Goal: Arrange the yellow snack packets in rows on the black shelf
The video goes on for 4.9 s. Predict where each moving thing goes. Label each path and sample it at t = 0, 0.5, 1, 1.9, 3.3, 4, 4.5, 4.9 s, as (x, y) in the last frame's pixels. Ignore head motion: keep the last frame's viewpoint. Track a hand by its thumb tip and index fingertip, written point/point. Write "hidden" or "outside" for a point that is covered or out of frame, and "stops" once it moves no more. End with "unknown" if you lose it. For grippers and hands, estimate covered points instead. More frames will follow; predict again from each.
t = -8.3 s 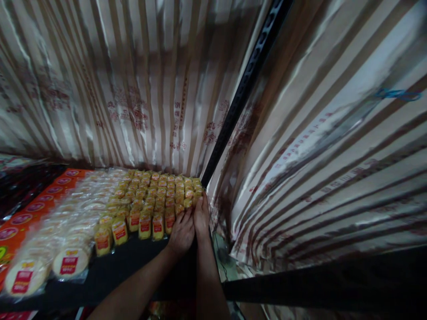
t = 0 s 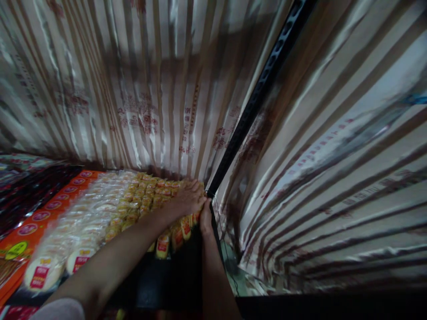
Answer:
yellow snack packet with red label: hidden hidden hidden (196, 222) (200, 211) (205, 209) stops
yellow snack packet with red label: (184, 225) (184, 225) (184, 225) (184, 225) hidden (196, 214) stops
left hand: (205, 199)/(205, 189) (204, 211)/(208, 200) (205, 230)/(209, 216) (151, 315)/(163, 298) (192, 215)/(186, 204) (192, 209)/(193, 204) (191, 204)/(194, 202) (196, 217)/(198, 217)
right hand: (208, 198)/(200, 193) (209, 204)/(209, 196) (215, 225)/(219, 211) (186, 268)/(184, 262) (196, 227)/(198, 215) (198, 230)/(205, 214) (201, 232)/(205, 213) (201, 233)/(204, 214)

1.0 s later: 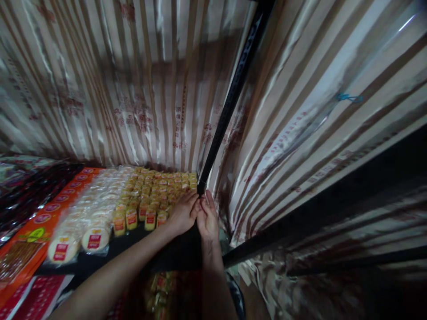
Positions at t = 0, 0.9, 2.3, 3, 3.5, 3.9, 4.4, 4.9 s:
yellow snack packet with red label: hidden (189, 202) (192, 194) stops
yellow snack packet with red label: (179, 205) (179, 205) hidden (189, 197) stops
left hand: (196, 207)/(199, 196) (156, 269)/(165, 259) (186, 198)/(181, 190) (186, 193)/(187, 190) (185, 190)/(187, 189) (189, 199)/(191, 200) (176, 241)/(182, 229) (184, 226)/(185, 214)
right hand: (204, 202)/(208, 192) (182, 236)/(180, 234) (189, 208)/(191, 199) (192, 211)/(197, 198) (195, 212)/(197, 197) (195, 213)/(196, 197) stops

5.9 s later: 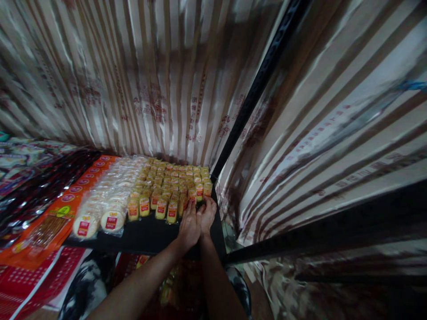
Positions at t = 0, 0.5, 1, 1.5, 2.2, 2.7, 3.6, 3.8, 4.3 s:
yellow snack packet with red label: (183, 205) (181, 206) (180, 207) (180, 203) (183, 199) (182, 195) (182, 189) stops
left hand: (198, 214)/(198, 205) (190, 223)/(192, 211) (172, 235)/(180, 224) (179, 228)/(186, 216) (186, 224)/(188, 209) (185, 219)/(185, 204) (189, 211)/(185, 198) stops
right hand: (204, 208)/(203, 197) (199, 205)/(195, 198) (183, 215)/(186, 205) (195, 206)/(197, 199) (197, 208)/(195, 201) (196, 208)/(195, 199) (195, 211)/(193, 196) stops

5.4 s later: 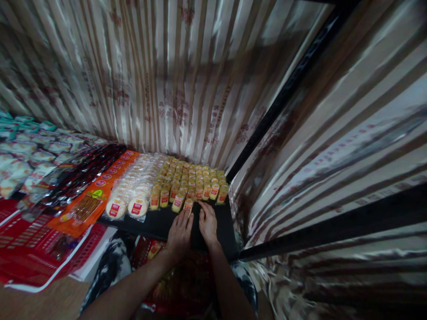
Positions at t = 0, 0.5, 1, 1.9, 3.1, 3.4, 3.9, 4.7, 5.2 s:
yellow snack packet with red label: (188, 206) (188, 203) (190, 202) (192, 195) (190, 198) stops
yellow snack packet with red label: (177, 203) (177, 203) (177, 203) (177, 203) (181, 200) (183, 193) (183, 193) (183, 192) (182, 195)
left hand: (188, 228)/(193, 215) (190, 222)/(193, 209) (190, 222)/(193, 211) (193, 215)/(196, 203) (179, 210)/(180, 198) (182, 206)/(184, 195) (182, 202)/(184, 192) (182, 205)/(186, 193) (183, 205)/(179, 194)

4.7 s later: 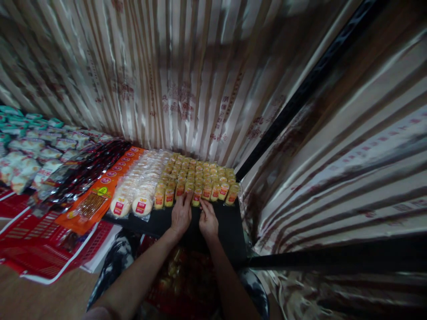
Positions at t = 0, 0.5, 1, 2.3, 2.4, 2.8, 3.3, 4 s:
left hand: (188, 205)/(192, 192) (189, 205)/(185, 193) (189, 205)/(183, 192) (170, 215)/(166, 201) (170, 214)/(165, 200) (171, 212)/(165, 198) (188, 215)/(192, 203) (191, 212)/(193, 199)

